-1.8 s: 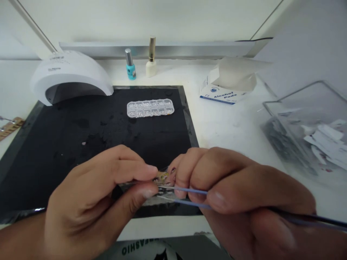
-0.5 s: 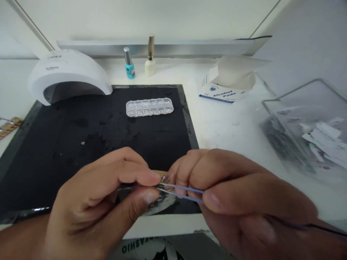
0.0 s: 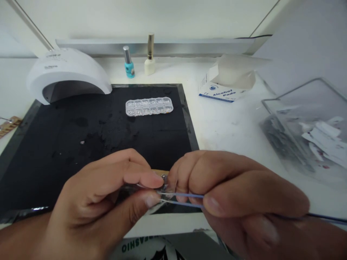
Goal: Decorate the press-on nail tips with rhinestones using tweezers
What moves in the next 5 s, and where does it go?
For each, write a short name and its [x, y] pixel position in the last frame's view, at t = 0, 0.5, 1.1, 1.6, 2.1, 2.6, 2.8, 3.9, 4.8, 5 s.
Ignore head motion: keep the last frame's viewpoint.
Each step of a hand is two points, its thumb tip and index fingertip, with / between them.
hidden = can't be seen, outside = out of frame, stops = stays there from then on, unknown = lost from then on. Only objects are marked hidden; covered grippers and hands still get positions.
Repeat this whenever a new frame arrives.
blue tweezers: hidden hidden hidden hidden [251, 168] hidden hidden [216, 145] [206, 143] [206, 143]
clear nail sticker sheet: [153, 200] [154, 202] [147, 212] [131, 161] [119, 129] [121, 135] [114, 128] stops
wooden holder with nail tips: [162, 176] [162, 176] [162, 176] [162, 176] [162, 176] [162, 176] [162, 176] [137, 169] [153, 166] [154, 166]
tiny nail sticker: hidden hidden hidden [162, 180] [143, 169] hidden hidden [158, 166] stops
left hand: [153, 190]/[166, 192] [151, 191]/[164, 191] [150, 189]/[164, 173] [123, 136]/[119, 129] [111, 110]/[108, 107] [127, 132]/[129, 127] [127, 170]/[140, 147] [121, 169]/[121, 174] [154, 173]/[153, 169] [157, 172]/[152, 168]

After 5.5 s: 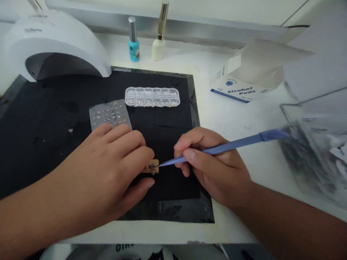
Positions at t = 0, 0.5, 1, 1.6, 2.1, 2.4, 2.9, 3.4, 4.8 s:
blue tweezers: [222, 148] [224, 149] [230, 150] [236, 130] [234, 130] [235, 129] [235, 125] [244, 120] [259, 106]
wooden holder with nail tips: [151, 167] [151, 163] [151, 164] [155, 165] [157, 166] [155, 171] [141, 167] [128, 164] [128, 164]
left hand: [151, 176]/[150, 166] [147, 179]/[144, 183] [143, 176]/[157, 177] [149, 164]/[156, 174] [147, 163]/[162, 174] [145, 162]/[161, 175] [147, 160]/[159, 172] [125, 135]/[153, 132] [121, 91]/[124, 83]
right hand: [178, 150]/[175, 151] [178, 150]/[175, 150] [182, 149]/[180, 149] [201, 124]/[200, 125] [203, 125]/[200, 124] [206, 119]/[203, 121] [204, 117]/[201, 119] [213, 105]/[203, 114] [220, 91]/[217, 90]

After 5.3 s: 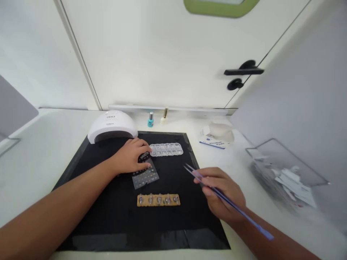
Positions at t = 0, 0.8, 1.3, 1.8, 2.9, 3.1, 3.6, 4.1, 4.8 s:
blue tweezers: [225, 199] [203, 170] [200, 178] [195, 168] [191, 163] [191, 163] [188, 165] [184, 170] [184, 170]
clear rhinestone case: [166, 149] [167, 159] [166, 168] [168, 169] [168, 169] [167, 168] [166, 170] [165, 168] [164, 168]
left hand: [151, 161]/[150, 151] [153, 170]/[148, 163] [153, 175]/[150, 170] [154, 177]/[152, 175] [155, 168]/[154, 172] [156, 167]/[158, 166] [157, 167]/[158, 170] stops
right hand: [199, 184]/[199, 182] [184, 166]/[182, 162] [181, 176]/[177, 172] [177, 167]/[175, 168] [180, 164]/[177, 165] [177, 164]/[175, 167] [169, 168]/[170, 173] [164, 172]/[164, 176] [164, 172]/[165, 176]

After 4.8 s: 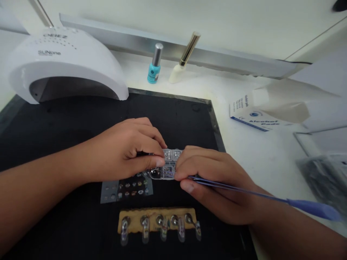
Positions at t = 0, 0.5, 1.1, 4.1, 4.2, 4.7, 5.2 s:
blue tweezers: [239, 190] [240, 191] hidden outside outside outside outside
clear rhinestone case: [177, 165] [176, 165] [188, 176] [207, 182] stops
wooden holder with nail tips: [158, 220] [158, 220] [158, 220] [180, 224] [180, 223] [181, 224] [157, 223]
left hand: [165, 159]/[161, 164] [165, 160]/[161, 165] [161, 172]/[160, 169] [179, 242]/[203, 236] [178, 241]/[203, 236] [179, 241]/[201, 234] [185, 228]/[203, 219]

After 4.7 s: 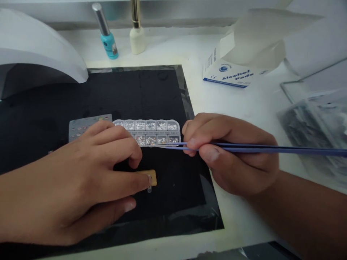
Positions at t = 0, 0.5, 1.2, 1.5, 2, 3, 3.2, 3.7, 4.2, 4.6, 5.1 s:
blue tweezers: [258, 149] [267, 145] hidden hidden [183, 128] [169, 131] [166, 130] [167, 137] [169, 138] stops
clear rhinestone case: [146, 134] [146, 134] [144, 132] [130, 131] [136, 126] stops
wooden holder with nail tips: [145, 179] [122, 179] stops
left hand: [129, 187]/[154, 181] [118, 170]/[136, 162] [115, 139]/[116, 128] [119, 139]/[119, 128] [118, 122]/[119, 129] stops
right hand: [197, 149]/[192, 156] [202, 146]/[195, 148] unknown

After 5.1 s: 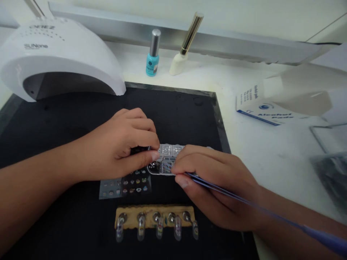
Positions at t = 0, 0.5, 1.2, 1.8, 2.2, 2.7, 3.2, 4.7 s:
right hand: [178, 174]/[178, 183] [179, 180]/[175, 184] [176, 180]/[174, 186] [177, 179]/[172, 186] [177, 182]/[172, 186] [178, 180]/[173, 186] [179, 179]/[174, 185] [176, 176]/[172, 182]

